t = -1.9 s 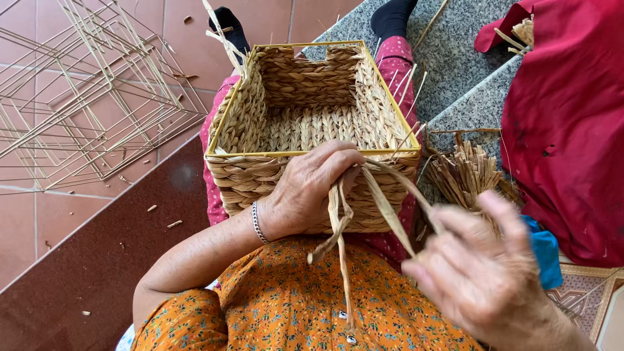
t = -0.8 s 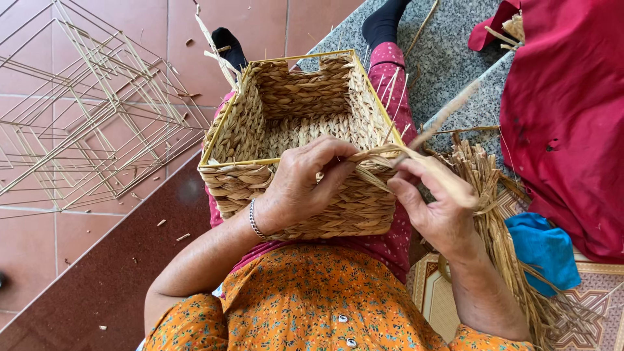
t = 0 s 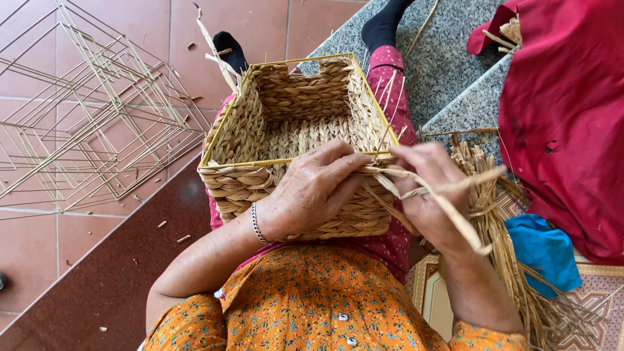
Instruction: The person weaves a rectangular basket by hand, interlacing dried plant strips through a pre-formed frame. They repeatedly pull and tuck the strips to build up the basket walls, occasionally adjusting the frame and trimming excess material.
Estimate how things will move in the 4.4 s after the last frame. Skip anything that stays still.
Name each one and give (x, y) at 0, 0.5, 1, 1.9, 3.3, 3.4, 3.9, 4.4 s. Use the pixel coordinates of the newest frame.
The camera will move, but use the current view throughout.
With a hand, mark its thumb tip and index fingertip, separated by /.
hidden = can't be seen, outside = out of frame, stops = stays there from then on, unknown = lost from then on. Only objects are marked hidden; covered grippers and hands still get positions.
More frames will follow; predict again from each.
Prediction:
rectangular woven basket: (300, 144) (302, 143) (304, 141) (302, 130) (309, 114) (314, 112) (316, 112) (321, 110)
tied bundle of dried plant strips: (489, 222) (489, 222) (489, 222) (489, 222) (489, 222) (489, 222) (504, 225) (506, 222)
left hand: (358, 180)/(366, 159) (365, 167)/(367, 157) (368, 180)/(368, 173) (365, 139)/(358, 135) (339, 141)/(338, 135) (339, 141)/(339, 135) (339, 141)/(339, 135) (334, 140)/(337, 128)
right hand: (391, 167)/(394, 151) (369, 181)/(364, 176) (384, 169)/(407, 152) (393, 151)/(404, 167) (424, 131)/(425, 130) (421, 126)/(426, 121) (474, 161)/(480, 167) (457, 176)/(501, 149)

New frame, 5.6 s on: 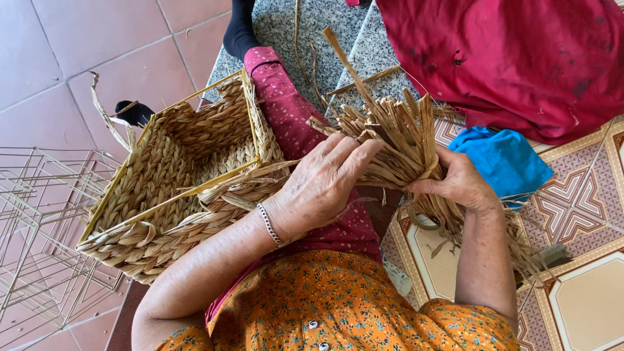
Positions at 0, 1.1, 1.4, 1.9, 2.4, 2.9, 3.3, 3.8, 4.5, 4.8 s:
rectangular woven basket: (190, 175) (190, 175) (190, 175) (193, 216) (190, 213) (192, 213) (196, 208) (203, 205) (200, 204) (190, 206)
dried plant strip: (356, 137) (285, 216) (300, 245) (254, 202) (247, 205) (271, 200) (272, 215) (286, 201) (282, 208) (255, 169)
left hand: (352, 177)/(376, 138) (218, 224)/(219, 219) (275, 261)/(263, 244) (249, 221)/(239, 215) (248, 230)/(238, 225) (244, 205)/(235, 193) (251, 204)/(243, 189) (250, 197)/(252, 162) (256, 200)/(261, 197) (256, 200)/(266, 183)
right hand: (410, 188)/(410, 147) (509, 154)/(521, 144) (333, 228)/(316, 217) (258, 205)/(266, 195) (258, 203)/(260, 203) (270, 206)/(273, 171) (281, 216)/(292, 214) (312, 246)/(308, 223) (294, 218)/(294, 211) (264, 224)/(257, 212)

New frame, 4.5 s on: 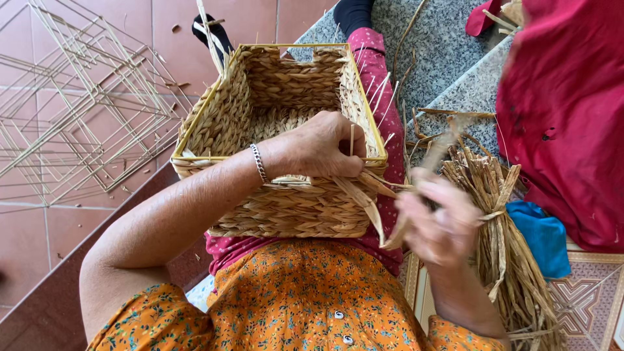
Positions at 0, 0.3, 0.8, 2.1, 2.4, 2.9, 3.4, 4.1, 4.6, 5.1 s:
rectangular woven basket: (285, 140) (284, 139) (289, 136) (292, 138) (294, 137) (293, 138) (304, 133) (303, 137) (305, 133) (344, 117)
dried plant strip: (382, 185) (376, 134) (472, 120) (398, 245) (396, 251) (355, 234) (414, 138) (415, 161) (442, 168) (421, 127)
left hand: (354, 165)/(354, 163) (356, 165)/(369, 152) (361, 166)/(366, 157) (368, 165)/(367, 161) (370, 161)/(367, 158) (366, 151)/(373, 149) (361, 186)/(369, 154) (346, 176)/(354, 161) (360, 166)/(359, 157) (367, 152)/(369, 139)
right hand: (394, 200)/(405, 195) (361, 193)/(366, 179) (399, 179)/(400, 172) (393, 170)/(391, 161) (388, 167)/(386, 152) (406, 158)/(404, 161) (449, 122)/(446, 124) (433, 177)/(430, 156) (522, 155)/(510, 172) (433, 178)/(433, 173)

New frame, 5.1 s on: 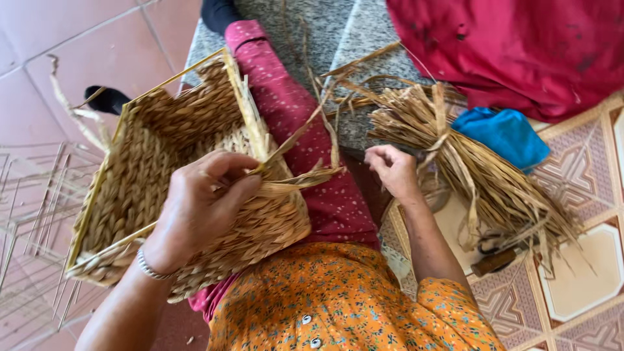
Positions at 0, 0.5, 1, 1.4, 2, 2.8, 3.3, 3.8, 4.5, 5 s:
rectangular woven basket: (190, 175) (205, 172) (199, 180) (191, 196) (184, 198) (198, 193) (166, 204) (172, 232) (187, 189) (207, 170)
tied bundle of dried plant strips: (463, 164) (477, 174) (346, 165) stops
dried plant strip: (297, 135) (309, 129) (304, 141) (303, 155) (293, 154) hidden hidden hidden hidden hidden
dried plant strip: hidden hidden (365, 122) (287, 190) (327, 165) (306, 180) (292, 174) (153, 251) hidden hidden
left hand: (256, 182)/(255, 168) (258, 179)/(258, 171) (267, 183)/(264, 173) (256, 204)/(268, 184) (272, 196)/(261, 190) (286, 191)/(273, 189) (240, 196)/(219, 204) (48, 313)/(39, 318) (91, 270)/(92, 261) (138, 219)/(129, 224)
right hand: (369, 155)/(368, 150) (419, 116)/(431, 106) (365, 123)/(366, 118) (290, 190)/(291, 179) (299, 205)/(295, 187) (304, 170)/(304, 168) (320, 115)/(311, 132) (241, 105)/(246, 97) (266, 112)/(273, 81) (272, 104)/(265, 66)

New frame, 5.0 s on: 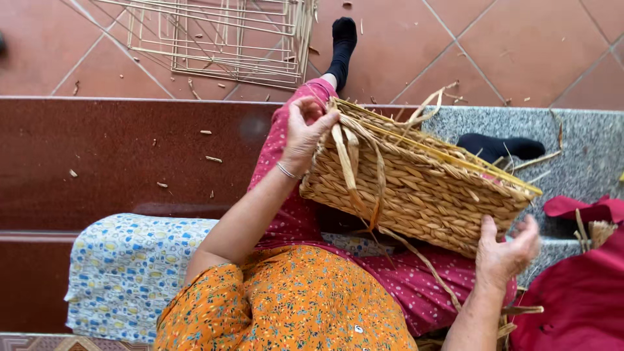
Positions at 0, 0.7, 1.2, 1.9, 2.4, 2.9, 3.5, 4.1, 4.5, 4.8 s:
rectangular woven basket: (414, 175) (425, 175) (425, 177) (433, 173) (437, 173) (438, 180) (433, 181) (436, 182) (438, 182) (436, 177)
left hand: (336, 112)/(319, 96) (339, 137)/(338, 128) (351, 134)/(362, 118) (376, 144)/(373, 123) (362, 150)/(366, 143) (366, 132)/(368, 129) (368, 137)/(369, 130) (373, 136)/(372, 131) (375, 131)/(378, 126) (380, 142)/(396, 135)
right hand: (486, 218)/(527, 215) (364, 153)/(366, 142) (370, 152)/(373, 141) (385, 137)/(390, 133) (381, 134)/(393, 139) (379, 150)/(391, 160) (355, 173)/(364, 158) (396, 144)/(406, 145) (409, 145)/(413, 147) (418, 143)/(425, 141)

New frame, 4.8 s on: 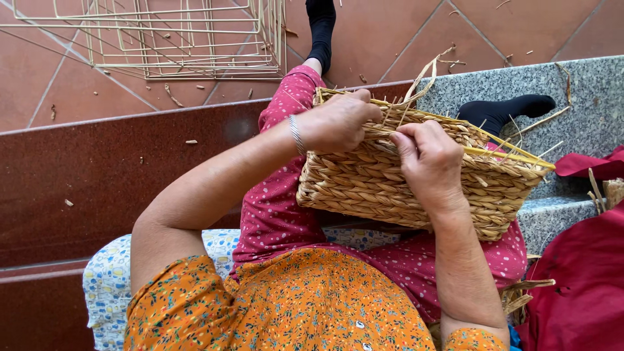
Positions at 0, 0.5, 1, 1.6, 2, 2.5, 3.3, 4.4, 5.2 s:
rectangular woven basket: (417, 166) (419, 165) (421, 164) (418, 163) (410, 167) (407, 169) (378, 169) (389, 162) (409, 161)
left hand: (358, 133)/(374, 123) (375, 140)/(374, 129) (370, 149)/(368, 143) (361, 119)/(356, 115) (360, 121)/(361, 117) (357, 123)/(356, 115) (310, 127)/(309, 120) (314, 128)/(317, 119) (355, 137)/(352, 127)
right hand: (395, 133)/(402, 130) (393, 126)/(395, 129) (394, 129)/(398, 128) (377, 143)/(394, 154) (446, 177)/(444, 183) (539, 222)/(555, 223) (359, 149)/(367, 147) (359, 148)/(368, 148) (367, 155)/(373, 146)

